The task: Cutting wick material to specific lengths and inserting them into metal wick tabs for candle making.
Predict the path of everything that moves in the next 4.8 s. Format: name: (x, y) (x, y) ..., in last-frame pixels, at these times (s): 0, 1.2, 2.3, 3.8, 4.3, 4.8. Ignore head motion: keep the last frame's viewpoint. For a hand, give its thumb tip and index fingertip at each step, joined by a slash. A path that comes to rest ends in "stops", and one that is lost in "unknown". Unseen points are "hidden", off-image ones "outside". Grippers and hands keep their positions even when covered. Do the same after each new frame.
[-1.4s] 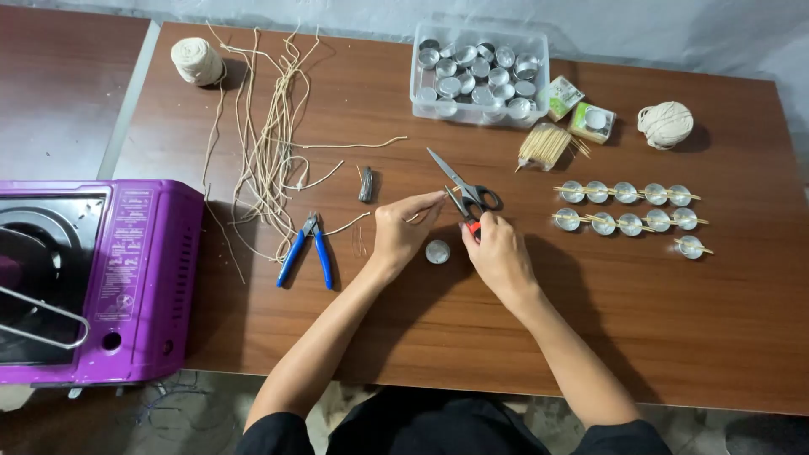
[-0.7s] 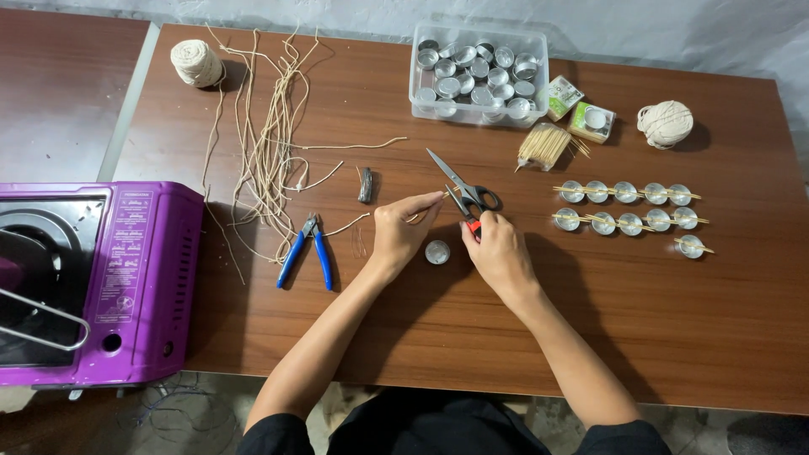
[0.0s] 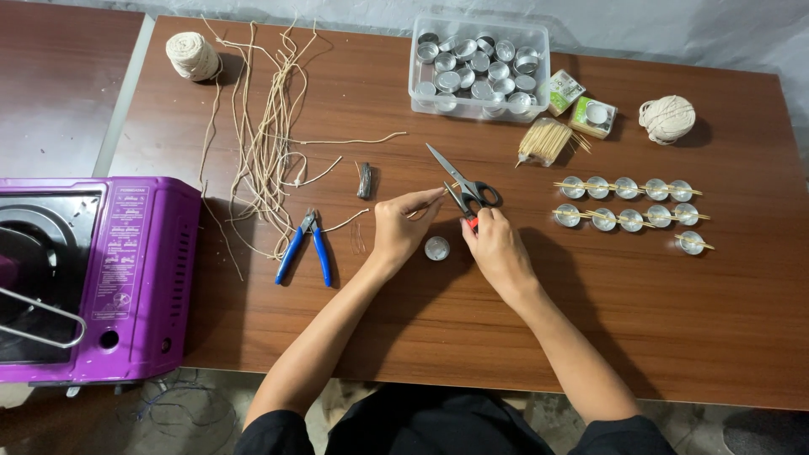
red-handled pliers: (468, 219) (491, 208) (422, 250) (250, 287) stops
blue-handled cutters: (307, 240) (307, 240) (307, 240) (316, 243) (429, 213) (506, 190)
wooden toothpick wick holder: (431, 200) (418, 193) (408, 201) stops
metal tealight cup: (436, 248) (436, 248) hidden (433, 251) (438, 241) (445, 230)
left hand: (440, 200)/(445, 188) (417, 195)/(410, 191) (434, 292)/(420, 258) (336, 267)/(295, 255) (449, 242)/(418, 210) (410, 210)/(397, 190)
right hand: (466, 224)/(481, 230) (471, 208)/(493, 231) (420, 268)/(446, 268) (444, 252)/(442, 243) (450, 248)/(438, 221) (523, 209)/(494, 188)

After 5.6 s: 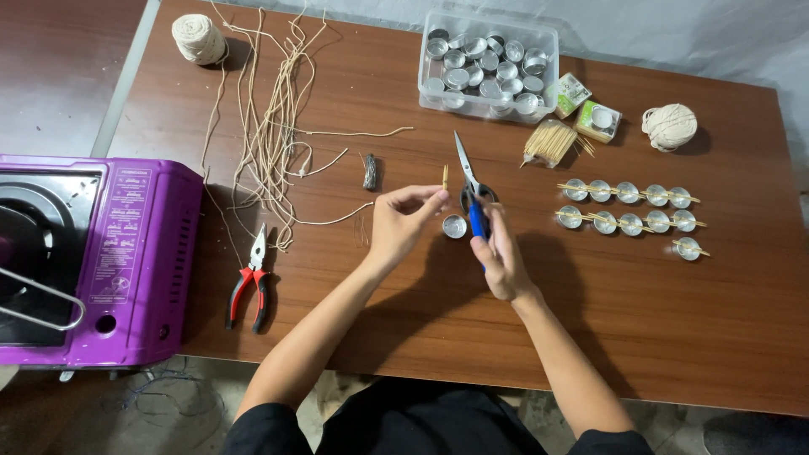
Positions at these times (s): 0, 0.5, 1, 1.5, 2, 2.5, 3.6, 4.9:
blue-handled cutters: (475, 217) (464, 224) (465, 224) (464, 225) (494, 206) (492, 208) (304, 197) (315, 210)
wooden toothpick wick holder: (445, 181) (445, 182) (446, 183) (444, 182) (415, 175) (412, 186) stops
left hand: (451, 196)/(447, 187) (450, 195)/(446, 187) (451, 198)/(448, 191) (449, 198)/(448, 191) (410, 187)/(410, 179) (403, 187)/(399, 179) (324, 221)/(285, 199) (420, 208)/(407, 203)
right hand: (471, 236)/(470, 202) (464, 240)/(453, 219) (469, 231)/(453, 230) (469, 233)/(452, 236) (497, 215)/(483, 190) (482, 222)/(493, 188) (458, 239)/(467, 212) (435, 251)/(449, 217)

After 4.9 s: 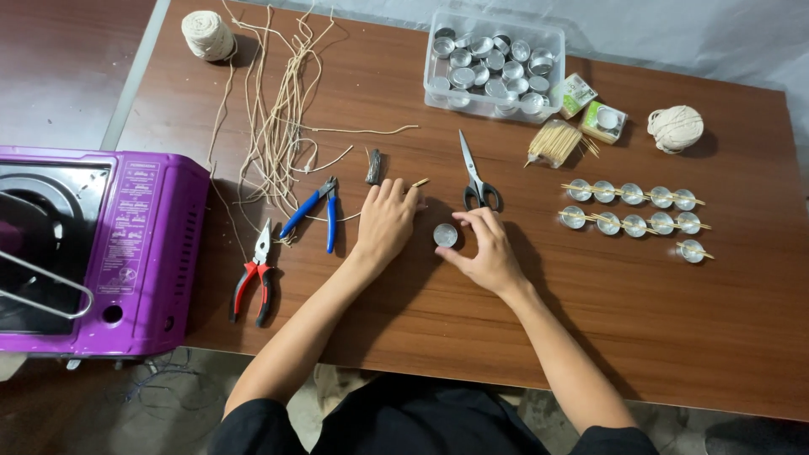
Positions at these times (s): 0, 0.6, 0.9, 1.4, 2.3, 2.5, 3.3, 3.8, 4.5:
wooden toothpick wick holder: (416, 185) (419, 185) (421, 185) (462, 207) (472, 212) (474, 212) stops
left hand: (425, 207)/(411, 202) (443, 203)/(429, 194) (417, 193)/(409, 182) (452, 191)/(453, 194) (463, 202)/(463, 208) (466, 204)/(467, 211) (469, 207)/(462, 214) stops
right hand: (438, 250)/(452, 216) (466, 225)/(466, 221) (466, 225)/(467, 220) (480, 220)/(476, 218) (485, 217)/(479, 215) (489, 215)/(484, 213) (487, 211)/(488, 212) (494, 209)/(494, 207) (487, 211)/(490, 206)

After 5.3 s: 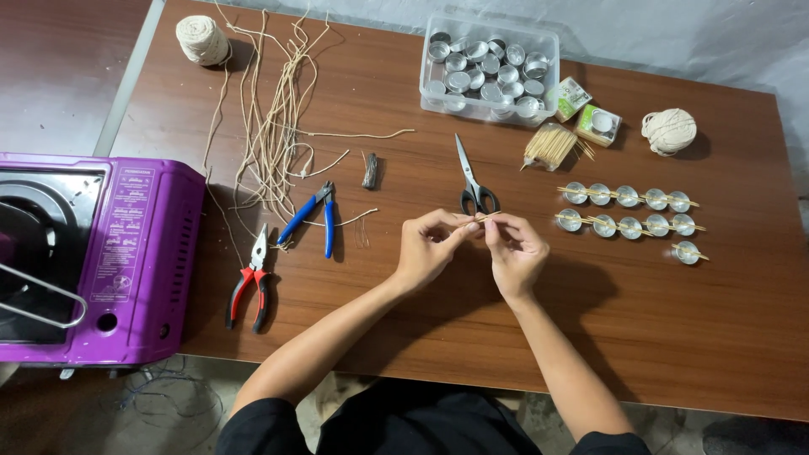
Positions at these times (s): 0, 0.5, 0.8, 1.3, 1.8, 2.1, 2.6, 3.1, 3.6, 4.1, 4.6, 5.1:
wooden toothpick wick holder: (484, 219) (487, 220) (485, 217) (483, 218) (479, 228) (481, 229) (480, 226) (478, 226) (473, 224) (464, 227) (468, 222) (457, 227)
short wick piece: hidden hidden hidden hidden (478, 232) (482, 230) (481, 228) (479, 229) (476, 227) (467, 231) (461, 231) (455, 232)
left hand: (475, 226)/(469, 225) (471, 236)/(471, 236) (468, 229)/(468, 237) (466, 227)/(460, 239) (472, 229)/(466, 231) (475, 231)/(470, 228) (475, 229)/(467, 229) (475, 229)/(469, 228) (466, 226)/(466, 224) (445, 216)/(455, 234) (462, 226)/(466, 217) (452, 233)/(454, 223)
right hand: (488, 219)/(488, 215) (482, 225)/(482, 223) (481, 227)/(483, 223) (479, 228)/(479, 224) (477, 224)/(479, 223) (487, 227)/(487, 227) (485, 228)/(483, 225) (490, 219)/(483, 223) (479, 226)/(480, 225) (464, 233)/(464, 231) (473, 221)/(468, 221) (460, 224)/(455, 229)

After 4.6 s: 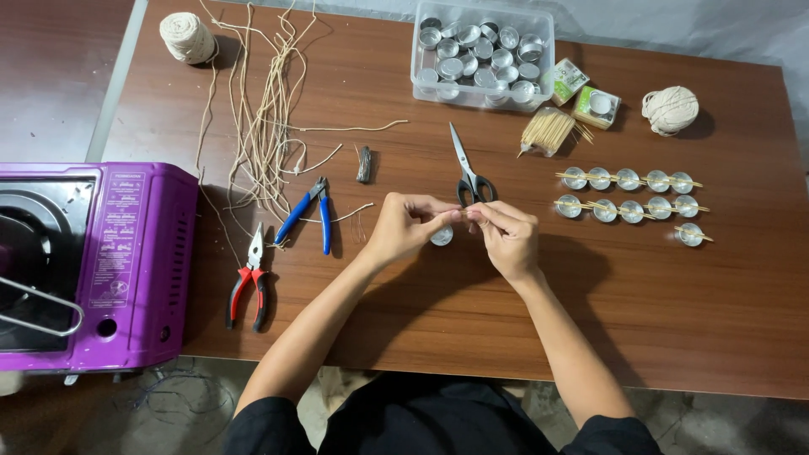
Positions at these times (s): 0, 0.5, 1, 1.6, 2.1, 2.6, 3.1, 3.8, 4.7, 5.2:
wooden toothpick wick holder: (463, 211) (451, 216) (442, 222) (440, 228) (439, 230) (439, 233) (439, 234) (441, 234) (612, 241) (673, 234)
short wick piece: (454, 222) (447, 222) (441, 223) (439, 230) (436, 233) (437, 235) (437, 235) (438, 236) (623, 240) (688, 231)
metal tealight cup: (441, 234) (441, 234) (441, 234) (441, 234) (441, 234) (441, 234) (441, 234) (441, 235) (610, 243) (671, 236)
left hand: (457, 216)/(461, 207) (448, 223)/(450, 213) (435, 224)/(435, 216) (430, 231)/(430, 223) (425, 233)/(424, 221) (422, 236)/(415, 224) (421, 237)/(417, 225) (414, 221)/(415, 220) (442, 230)/(428, 220) (446, 229)/(431, 220)
right hand: (468, 210)/(463, 210) (455, 213)/(450, 219) (453, 222)/(448, 218) (450, 225)/(444, 225) (451, 229)/(447, 225) (454, 234)/(450, 230) (454, 235)/(450, 229) (444, 250)/(451, 221) (601, 255)/(620, 236) (663, 250)/(682, 228)

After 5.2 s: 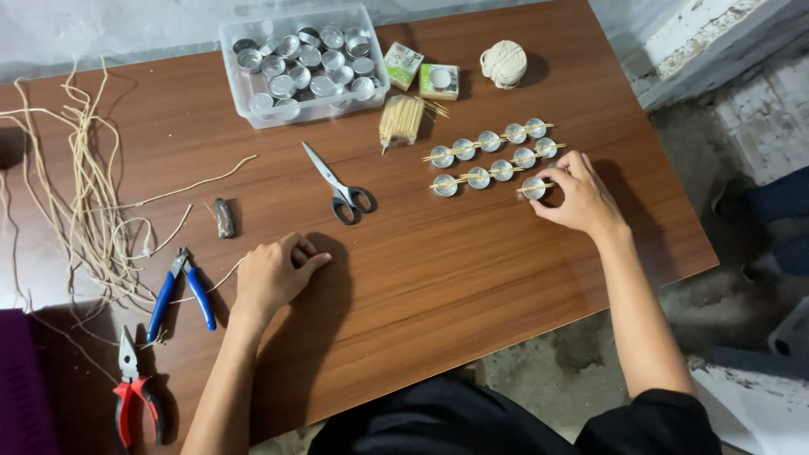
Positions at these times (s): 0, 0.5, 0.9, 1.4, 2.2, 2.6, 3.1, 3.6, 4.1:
short wick piece: (533, 187) (533, 184) (529, 185) (529, 183) hidden hidden hidden (505, 200) (505, 200)
metal tealight cup: hidden hidden hidden hidden hidden hidden (357, 71) (313, 211) (324, 241)
left hand: (327, 260)/(310, 256) (325, 263)/(308, 261) (325, 262)/(307, 261) (322, 262)/(307, 260) (301, 255)/(283, 255) (302, 254)/(282, 256) (300, 255)/(280, 257) (317, 252)/(284, 197) (331, 254)/(328, 222)
right hand: (534, 202)/(541, 178) (534, 206)/(540, 179) (529, 206)/(536, 175) (530, 206)/(536, 175) (387, 90)/(384, 83) (358, 83)/(345, 71) (357, 69)/(353, 69) (316, 201)/(312, 192) (330, 249)/(344, 225)

